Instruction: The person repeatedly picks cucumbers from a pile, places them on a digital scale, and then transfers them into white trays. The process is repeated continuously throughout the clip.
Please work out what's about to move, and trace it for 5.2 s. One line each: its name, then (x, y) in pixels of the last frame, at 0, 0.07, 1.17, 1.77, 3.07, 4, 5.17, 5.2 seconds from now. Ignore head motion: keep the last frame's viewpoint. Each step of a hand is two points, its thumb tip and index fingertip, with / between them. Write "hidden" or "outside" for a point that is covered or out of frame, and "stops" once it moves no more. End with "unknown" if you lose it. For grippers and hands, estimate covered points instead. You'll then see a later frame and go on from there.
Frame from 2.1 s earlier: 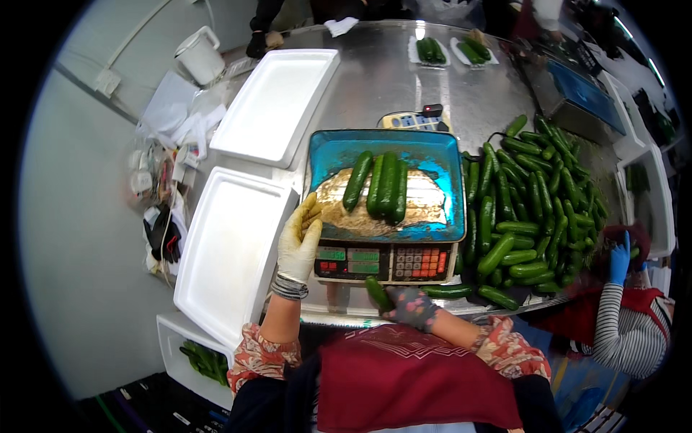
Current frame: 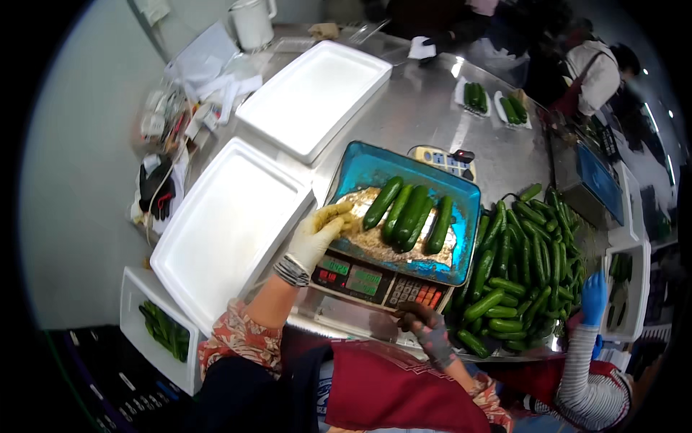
bunch of green cucumbers: (401, 212) (401, 212) (407, 209) (396, 190) (340, 80) (399, 42) stops
small green cucumber: (439, 225) (439, 225) (434, 203) (410, 175) hidden hidden hidden hidden
left hand: (344, 215)/(351, 201) (348, 211)/(356, 200) (407, 209)/(416, 199) (380, 188)/(401, 176) (320, 74)/(332, 78) outside (470, 305)/(465, 290) (469, 308)/(464, 290)
right hand: (408, 317)/(400, 305) (420, 309)/(412, 297) (430, 218)/(426, 193) (412, 208)/(424, 168) (478, 308)/(480, 303) (423, 308)/(423, 292) (453, 323)/(463, 306) (449, 326)/(457, 310)

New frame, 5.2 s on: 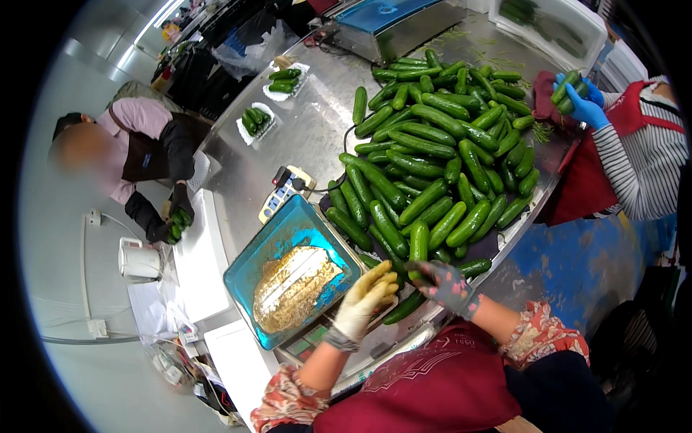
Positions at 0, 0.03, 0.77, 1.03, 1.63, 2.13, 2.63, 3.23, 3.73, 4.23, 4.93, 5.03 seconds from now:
plump green cucumber: (418, 247) (413, 252) (413, 239) (409, 242) (401, 269) (401, 281) (385, 289) (374, 296) (337, 340) (279, 427) outside (261, 422)
slender green cucumber: hidden hidden hidden hidden hidden hidden hidden (426, 134) (336, 308) hidden hidden hidden
left hand: (385, 284)/(385, 265) (391, 284)/(387, 263) (424, 251)/(424, 260) (415, 265)/(415, 257) (392, 288)/(396, 281) (404, 305)/(406, 296) (402, 311)/(406, 303) (396, 311)/(401, 304) (347, 335)/(356, 313) (276, 412)/(280, 403) outside/(254, 430) (245, 417)/(253, 411)
right hand: (419, 287)/(408, 269) (420, 293)/(407, 278) (415, 303)/(408, 293) (426, 300)/(415, 292) (412, 270)/(399, 261) (425, 248)/(416, 238) (414, 216)/(411, 207) (453, 149)/(445, 137) (370, 323)/(355, 306) (386, 332)/(380, 328) (393, 311)/(381, 298) (393, 261)/(385, 247)

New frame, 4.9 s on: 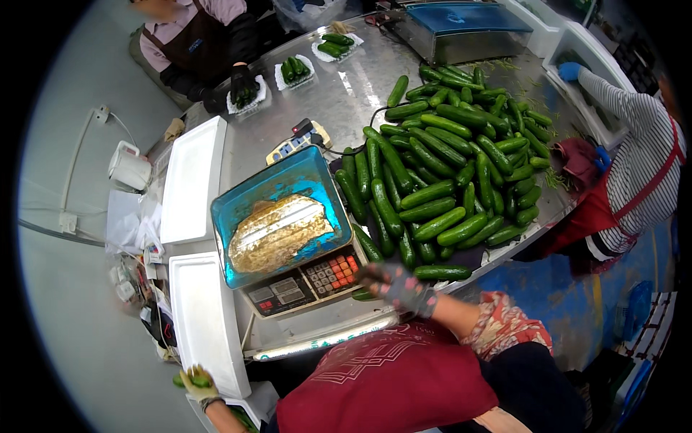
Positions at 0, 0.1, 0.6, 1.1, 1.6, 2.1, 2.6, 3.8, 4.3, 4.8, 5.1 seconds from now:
plump green cucumber: (195, 381) (198, 365) (294, 292) (319, 283) (323, 284) (314, 289) (307, 286) (258, 236) (261, 234) (255, 234) (255, 234)
dark green cucumber: hidden hidden (375, 197) (342, 278) (338, 280) (333, 283) (326, 280) (271, 237) stops
long green cucumber: hidden hidden hidden (382, 204) (338, 294) (325, 287) (318, 284) (279, 230) (285, 222) stops
thick green cucumber: hidden hidden hidden hidden hidden hidden (435, 152) (314, 208) (300, 216) stops
left hand: (180, 375)/(189, 373) (184, 356)/(193, 352) (300, 290)/(318, 263) (323, 285)/(346, 252) (318, 296)/(357, 271) (293, 290)/(341, 259) (286, 292)/(334, 257) (268, 227)/(279, 218) (256, 237)/(251, 221) (214, 277)/(220, 262) (213, 283)/(222, 269)
right hand: (366, 287)/(357, 271) (381, 239)/(377, 224) (384, 208)/(381, 181) (377, 212)/(384, 176) (342, 285)/(333, 254) (425, 169)/(433, 157) (462, 146)/(439, 141) (335, 207)/(333, 197) (325, 227)/(321, 208) (352, 309)/(349, 299) (342, 313)/(337, 302)

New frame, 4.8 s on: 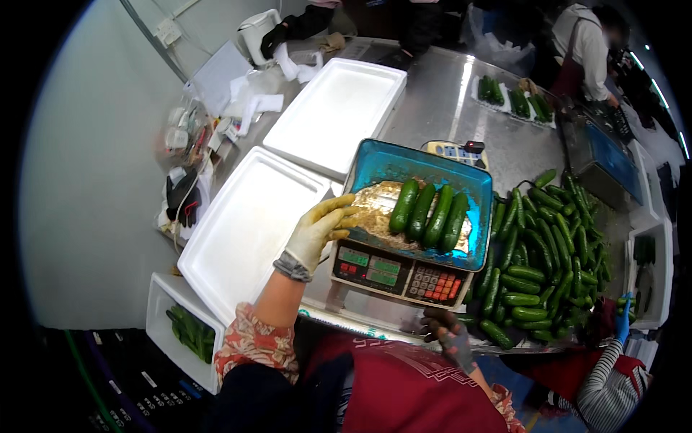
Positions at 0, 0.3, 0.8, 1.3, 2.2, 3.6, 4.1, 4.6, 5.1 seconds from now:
thick green cucumber: (454, 222) (454, 222) (454, 222) (454, 222) (454, 222) (454, 222) (479, 280) (441, 330) (450, 332)
short dark green cucumber: hidden hidden hidden hidden (490, 323) hidden (471, 233) stops
left hand: (339, 212)/(348, 201) (333, 218)/(345, 209) (357, 210)/(368, 203) (436, 192)/(437, 173) (420, 185)/(425, 168) (463, 214)/(446, 192) (482, 289)/(488, 261) (433, 340)/(438, 327) (386, 208)/(382, 194)
right hand: (438, 324)/(429, 312) (422, 321)/(415, 308) (438, 297)/(438, 275) (435, 294)/(429, 276) (494, 323)/(491, 316) (471, 272)/(476, 253) (470, 310)/(479, 278) (454, 344)/(449, 320) (484, 246)/(487, 229)

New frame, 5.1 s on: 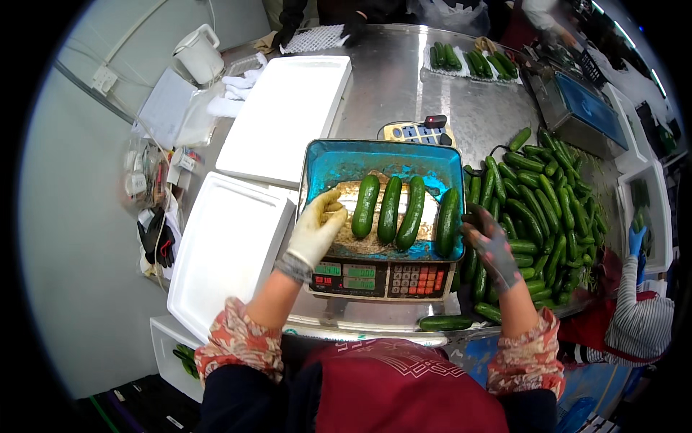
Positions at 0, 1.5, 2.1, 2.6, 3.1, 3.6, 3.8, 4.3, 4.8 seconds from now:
plump green cucumber: (365, 206) (268, 151) hidden hidden hidden hidden hidden hidden hidden
dark green cucumber: (389, 210) (289, 154) hidden hidden hidden hidden hidden hidden hidden
long green cucumber: (412, 213) (305, 134) hidden hidden hidden hidden hidden hidden hidden
thick green cucumber: (446, 323) (446, 323) (446, 323) (446, 323) (446, 323) (445, 310) (429, 307) (416, 294) (427, 294)
short dark green cucumber: (447, 222) (293, 149) hidden hidden hidden hidden hidden hidden hidden
left hand: (348, 213)/(343, 197) (266, 151)/(295, 131) (276, 108)/(272, 111) (281, 115)/(281, 99) (293, 116)/(292, 89) (415, 323)/(425, 302) (433, 322)/(443, 305) (425, 310)/(429, 297) (435, 310)/(441, 298)
right hand: (464, 232)/(465, 211) (379, 180)/(377, 143) (498, 285)/(498, 276) (477, 314)/(481, 301) (469, 319)/(472, 302) (446, 324)/(445, 304) (461, 306)/(452, 283) (454, 205)/(465, 191) (503, 254)/(505, 241)

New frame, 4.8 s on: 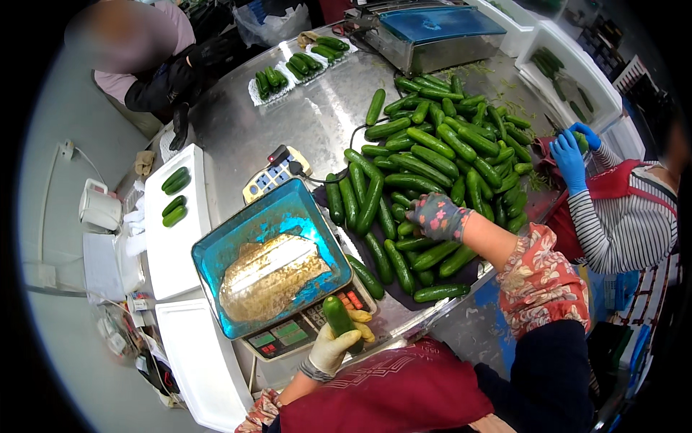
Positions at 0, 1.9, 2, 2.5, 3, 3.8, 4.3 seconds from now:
thick green cucumber: (342, 324) (336, 319) (326, 318) (348, 316) (348, 325) (348, 325) (262, 295)
glossy green cucumber: hidden (360, 316) (349, 313) (352, 310) (361, 320) (360, 322) (280, 291)
long green cucumber: hidden (373, 194) (380, 203) (338, 323) (339, 322) (340, 323) (263, 292)
light green cucumber: hidden hidden hidden (461, 253) (461, 253) (463, 266) (316, 265)
left hand: (358, 334)/(365, 315) (336, 332)/(369, 295) (330, 331)/(356, 291) (330, 333)/(357, 299) (329, 330)/(368, 296) (333, 328)/(364, 298) (251, 297)/(274, 273)
right hand: (418, 229)/(413, 216) (364, 214)/(366, 204) (376, 228)/(371, 209) (381, 340)/(364, 313) (481, 256)/(486, 227) (477, 270)/(461, 255) (329, 279)/(316, 253)

